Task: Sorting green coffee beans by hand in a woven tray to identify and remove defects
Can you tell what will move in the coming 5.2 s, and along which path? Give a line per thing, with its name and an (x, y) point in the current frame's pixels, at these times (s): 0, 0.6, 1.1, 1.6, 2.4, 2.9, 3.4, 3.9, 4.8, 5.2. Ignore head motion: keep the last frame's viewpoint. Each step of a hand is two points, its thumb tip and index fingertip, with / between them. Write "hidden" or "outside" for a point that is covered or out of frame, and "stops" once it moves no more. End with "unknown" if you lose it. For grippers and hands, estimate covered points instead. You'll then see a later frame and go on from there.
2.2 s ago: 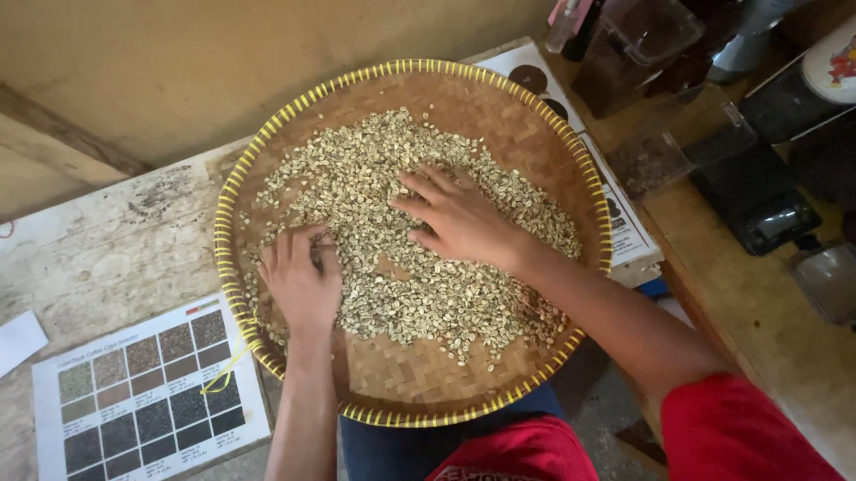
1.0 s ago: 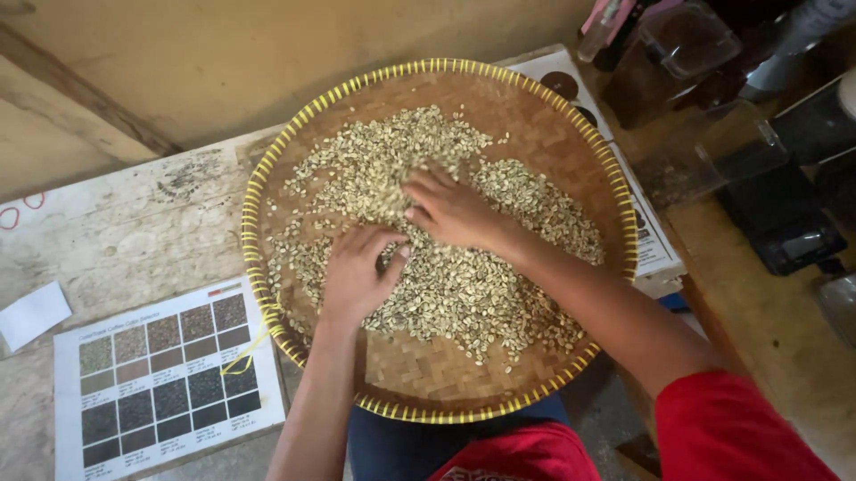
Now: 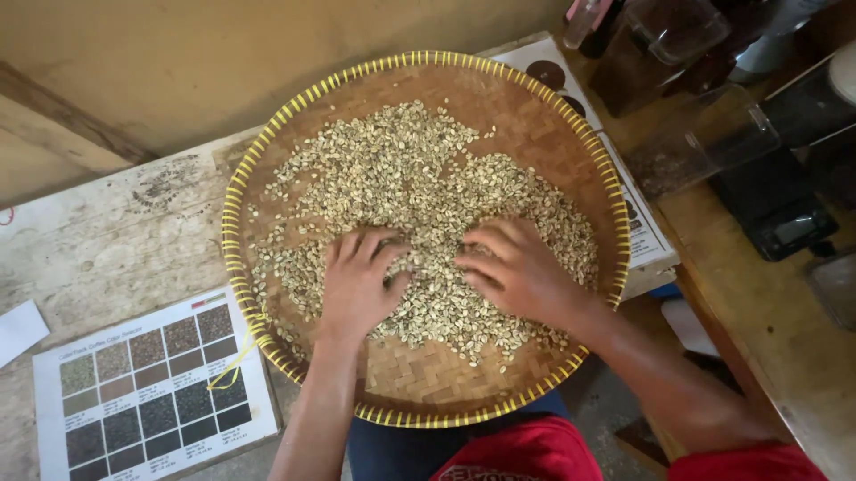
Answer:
left hand: (410, 269)/(409, 245) (390, 259)/(398, 243) (448, 287)/(445, 254) (375, 246)/(372, 238) (368, 250)/(370, 242) (367, 244)/(367, 233) (361, 235)/(343, 211) (371, 237)/(367, 224) stops
right hand: (468, 277)/(461, 262) (482, 252)/(471, 246) (473, 286)/(465, 287) (450, 233)/(444, 237) (410, 258)/(391, 252) (377, 190)/(367, 154) (412, 262)/(397, 249) (445, 176)/(443, 172) (427, 183)/(428, 180) (431, 181)/(439, 180)

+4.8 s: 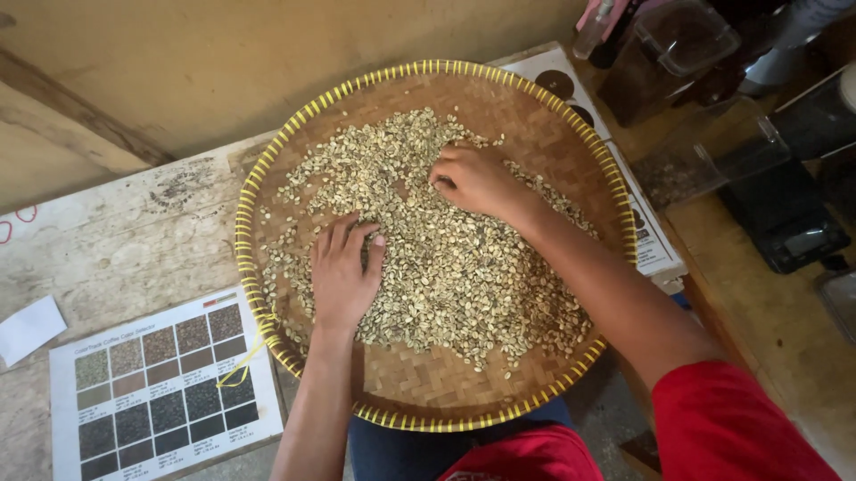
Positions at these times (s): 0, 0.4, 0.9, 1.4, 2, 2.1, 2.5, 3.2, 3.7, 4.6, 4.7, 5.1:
left hand: (379, 239)/(376, 227) (381, 239)/(377, 227) (381, 238)/(377, 228) (380, 237)/(376, 228) (380, 237)/(376, 227) (380, 237)/(376, 227) (382, 236)/(377, 227) (383, 240)/(380, 229) (385, 240)/(381, 227) (374, 235)/(383, 227) (363, 233)/(374, 222) (352, 230)/(362, 221)
right hand: (438, 188)/(438, 185) (441, 186)/(450, 185) (472, 147)/(458, 155) (424, 202)/(424, 198) (419, 200)/(427, 203) (418, 208)/(431, 201) (460, 161)/(456, 164) (549, 197)/(551, 201) (723, 110)/(707, 125) (459, 251)/(442, 234) (448, 225)/(439, 194) (391, 207)/(390, 165)

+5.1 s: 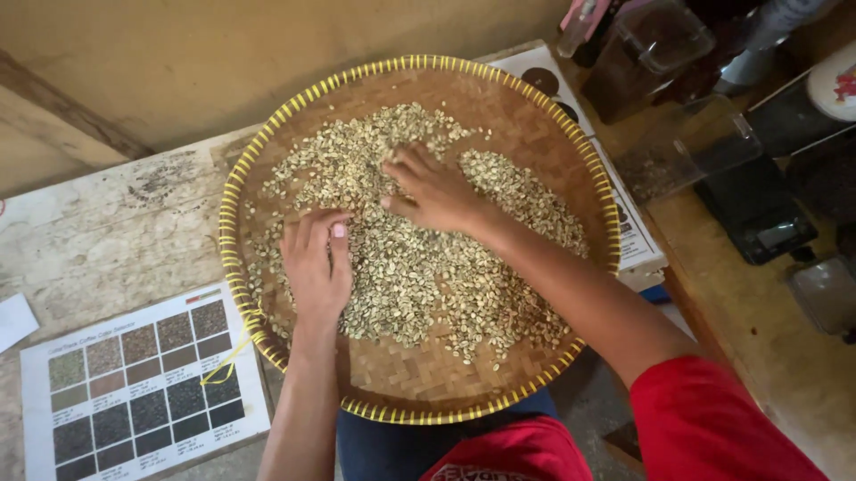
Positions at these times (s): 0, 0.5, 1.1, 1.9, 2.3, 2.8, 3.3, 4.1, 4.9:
left hand: (339, 223)/(350, 215) (352, 224)/(356, 216) (354, 226)/(357, 219) (355, 225)/(358, 216) (354, 224)/(357, 216) (355, 226)/(356, 218) (354, 226)/(358, 217) (361, 230)/(362, 222) (338, 223)/(332, 210)
right hand: (379, 201)/(378, 159) (396, 224)/(392, 221) (394, 224)/(397, 221) (384, 230)/(385, 228) (392, 205)/(388, 202) (408, 199)/(394, 187) (437, 172)/(426, 160) (621, 162)/(612, 145) (448, 254)/(436, 242)

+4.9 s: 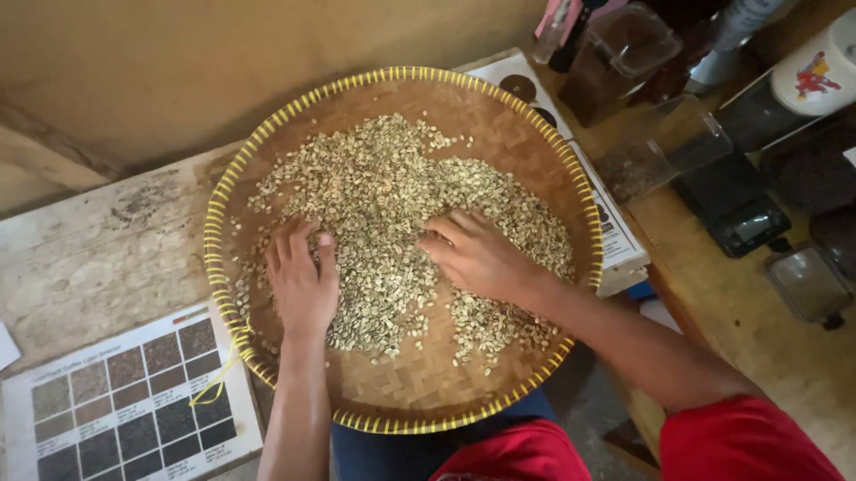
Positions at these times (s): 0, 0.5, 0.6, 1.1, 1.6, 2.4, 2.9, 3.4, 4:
left hand: (324, 235)/(318, 223) (286, 238)/(296, 220) (291, 239)/(300, 223) (351, 244)/(342, 222) (368, 253)/(365, 229) (364, 250)/(363, 228) (349, 240)/(339, 224) (295, 235)/(294, 223) (310, 232)/(315, 222)
right hand: (435, 262)/(422, 249) (335, 372)/(328, 343) (333, 335)/(331, 312) (488, 213)/(472, 191) (461, 274)/(479, 228) (433, 231)/(446, 193) (427, 187)/(424, 171) (298, 169)/(297, 140) (365, 272)/(366, 261)

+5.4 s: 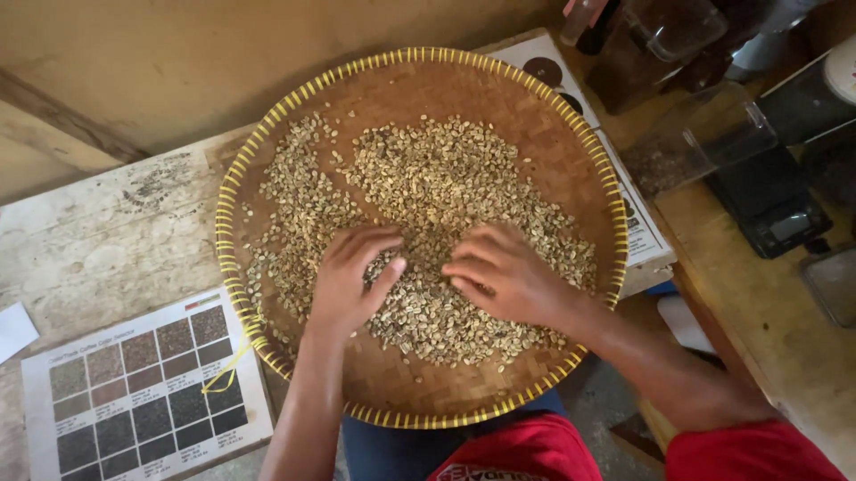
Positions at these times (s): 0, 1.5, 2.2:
right hand: (455, 286)/(450, 274) (450, 296)/(442, 305) (433, 301)/(425, 307)

